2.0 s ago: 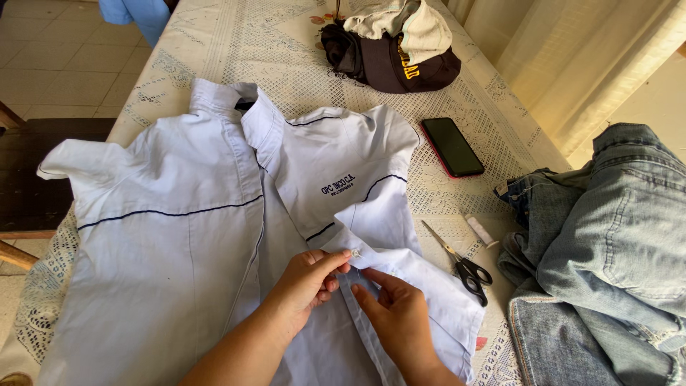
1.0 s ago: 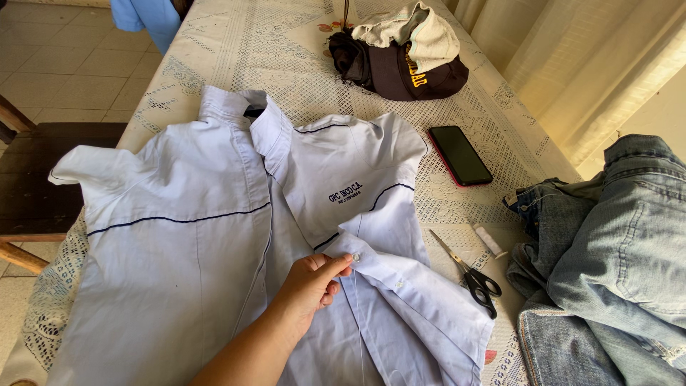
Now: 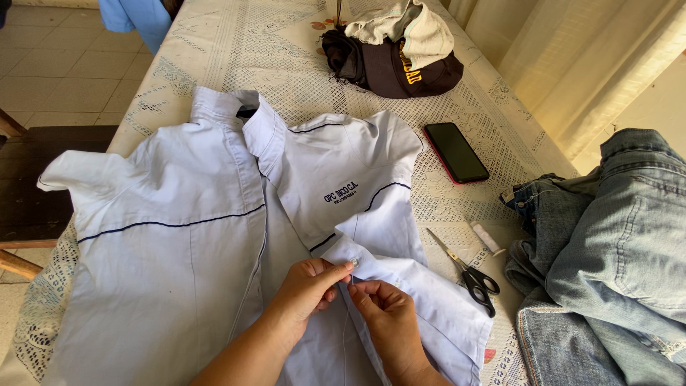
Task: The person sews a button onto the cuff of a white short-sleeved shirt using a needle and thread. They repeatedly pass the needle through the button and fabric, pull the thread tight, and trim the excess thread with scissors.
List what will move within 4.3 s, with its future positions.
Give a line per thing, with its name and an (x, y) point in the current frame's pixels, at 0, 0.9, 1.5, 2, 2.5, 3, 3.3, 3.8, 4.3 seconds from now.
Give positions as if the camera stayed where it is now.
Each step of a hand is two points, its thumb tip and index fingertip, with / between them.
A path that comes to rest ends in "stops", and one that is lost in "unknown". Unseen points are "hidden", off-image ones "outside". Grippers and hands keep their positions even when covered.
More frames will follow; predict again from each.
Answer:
sewing needle with white thread: (352, 282) (348, 295) (351, 287) (355, 275) stops
left hand: (349, 264)/(341, 281) (348, 261)/(346, 278) (350, 261)/(345, 281) (350, 260)/(348, 275) (348, 259)/(343, 269) stops
right hand: (353, 292)/(349, 292) (348, 311)/(350, 314) (361, 305)/(344, 292) (360, 288)/(351, 282) (361, 284)/(357, 282) stops

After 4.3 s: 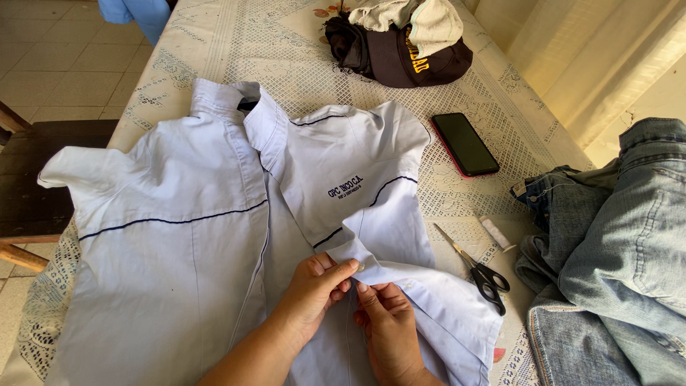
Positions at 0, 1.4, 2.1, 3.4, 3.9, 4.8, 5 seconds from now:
left hand: (353, 262)/(348, 272) (352, 265)/(353, 272) (353, 268)/(349, 274) (349, 263)/(350, 276) (352, 272)/(352, 282) (348, 274)/(347, 282) (350, 277)/(348, 285)

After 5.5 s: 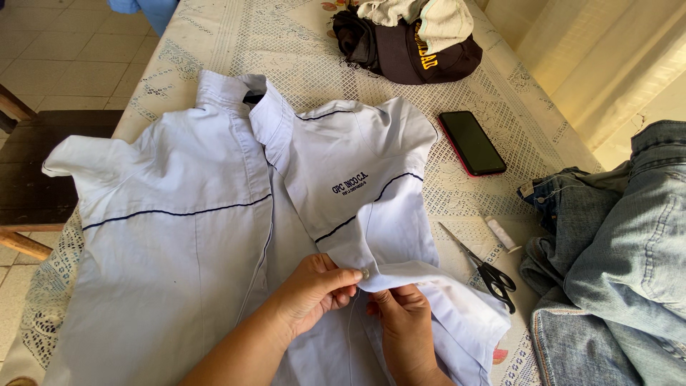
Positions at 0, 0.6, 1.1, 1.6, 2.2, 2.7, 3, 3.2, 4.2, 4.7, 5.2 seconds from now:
sewing needle with white thread: hidden (370, 273) (368, 269) (369, 279) (501, 269) (492, 332) (468, 288) (456, 266) (381, 287) (380, 284) (368, 279)
left hand: (355, 271)/(355, 281) (355, 271)/(350, 282) (355, 269)/(350, 279) (363, 278)/(361, 281) (362, 277)/(358, 283) (364, 279)/(359, 284) (360, 278)/(358, 282) (360, 278)/(360, 279) (365, 281)/(358, 280) (366, 281)/(362, 276) (364, 281)/(343, 289)
right hand: (375, 283)/(368, 279) (377, 281)/(366, 280) (384, 311)/(385, 299) (378, 286)/(377, 274) (499, 292)/(496, 270) (501, 348)/(498, 331) (571, 320)/(569, 290) (484, 309)/(473, 273) (390, 297)/(386, 281) (389, 293)/(385, 278) (377, 289)/(377, 271)

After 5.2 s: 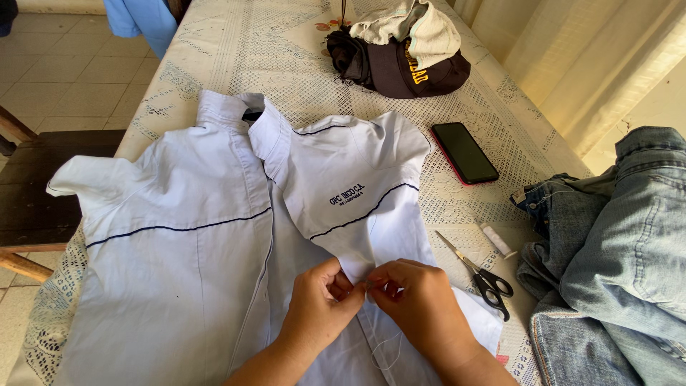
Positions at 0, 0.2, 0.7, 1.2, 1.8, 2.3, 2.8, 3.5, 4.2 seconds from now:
white short-sleeved shirt: (266, 257) (264, 256) (267, 258) (269, 260) (268, 266) (268, 272) (263, 292) (255, 228) (248, 241)
sewing needle with white thread: (367, 285) (377, 280) (377, 279) (366, 277) (363, 271) (371, 268) (373, 212) (357, 182) (382, 218)
left hand: (363, 288)/(343, 296) (361, 281)/(347, 286) (362, 279)/(348, 284) (363, 282)/(345, 288) (358, 277)/(352, 272) (358, 263)/(355, 250) (361, 214)/(361, 200) (348, 184)/(352, 172) (372, 207)/(379, 198)
right hand: (375, 294)/(375, 277) (385, 297)/(382, 276) (390, 284)/(385, 279) (378, 282)/(376, 274) (368, 280)/(369, 269) (387, 295)/(379, 280) (405, 282)/(398, 257) (341, 250)/(332, 220) (385, 230)/(377, 231)

